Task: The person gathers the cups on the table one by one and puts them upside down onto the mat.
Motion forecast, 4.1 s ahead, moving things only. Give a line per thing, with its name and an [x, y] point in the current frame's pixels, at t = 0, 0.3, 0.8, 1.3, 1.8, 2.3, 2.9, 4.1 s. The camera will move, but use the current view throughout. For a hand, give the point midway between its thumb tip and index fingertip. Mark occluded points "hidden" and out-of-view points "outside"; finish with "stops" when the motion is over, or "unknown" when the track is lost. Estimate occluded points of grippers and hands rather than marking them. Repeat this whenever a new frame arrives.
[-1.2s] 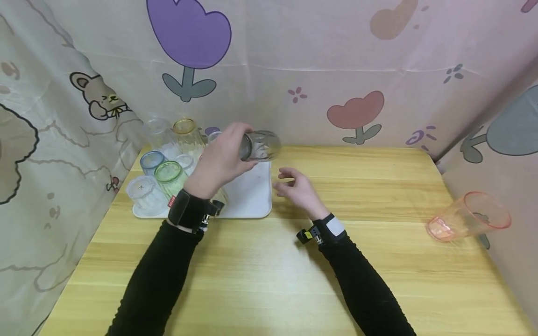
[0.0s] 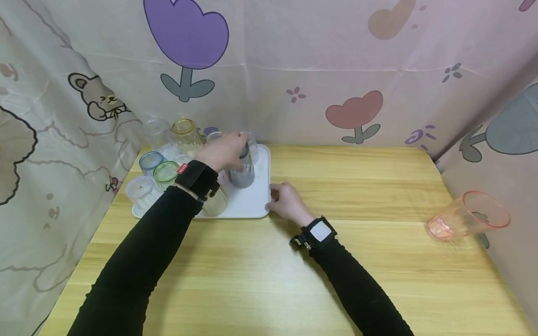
smoky gray transparent cup: [240, 166] [241, 166] [240, 166] [240, 168] [224, 170] stops
left hand: [248, 156] [247, 157] [247, 157] [247, 154] [252, 143] [259, 175] [269, 207] [269, 216]
right hand: [269, 200] [269, 200] [269, 200] [270, 197] [293, 165] [355, 157] [439, 179] [489, 214]

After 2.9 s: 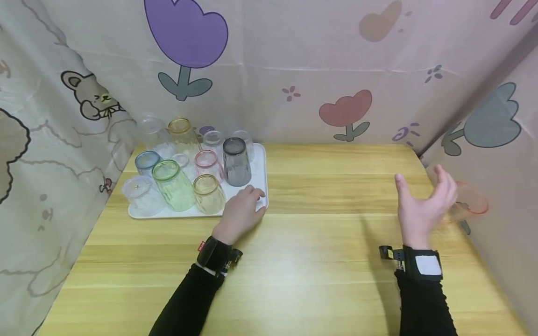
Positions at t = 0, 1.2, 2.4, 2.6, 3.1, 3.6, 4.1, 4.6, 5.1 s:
orange-pink transparent cup: [458, 204] [451, 206] [359, 184] [338, 182] [306, 185] [284, 192] [276, 190] [260, 178] [247, 181]
left hand: [267, 203] [267, 212] [265, 213] [269, 213] [277, 202] [281, 202] [272, 200] [259, 181] [253, 174]
right hand: [426, 171] [470, 203] [383, 180] [359, 176] [323, 176] [301, 178] [293, 179] [291, 179] [273, 195]

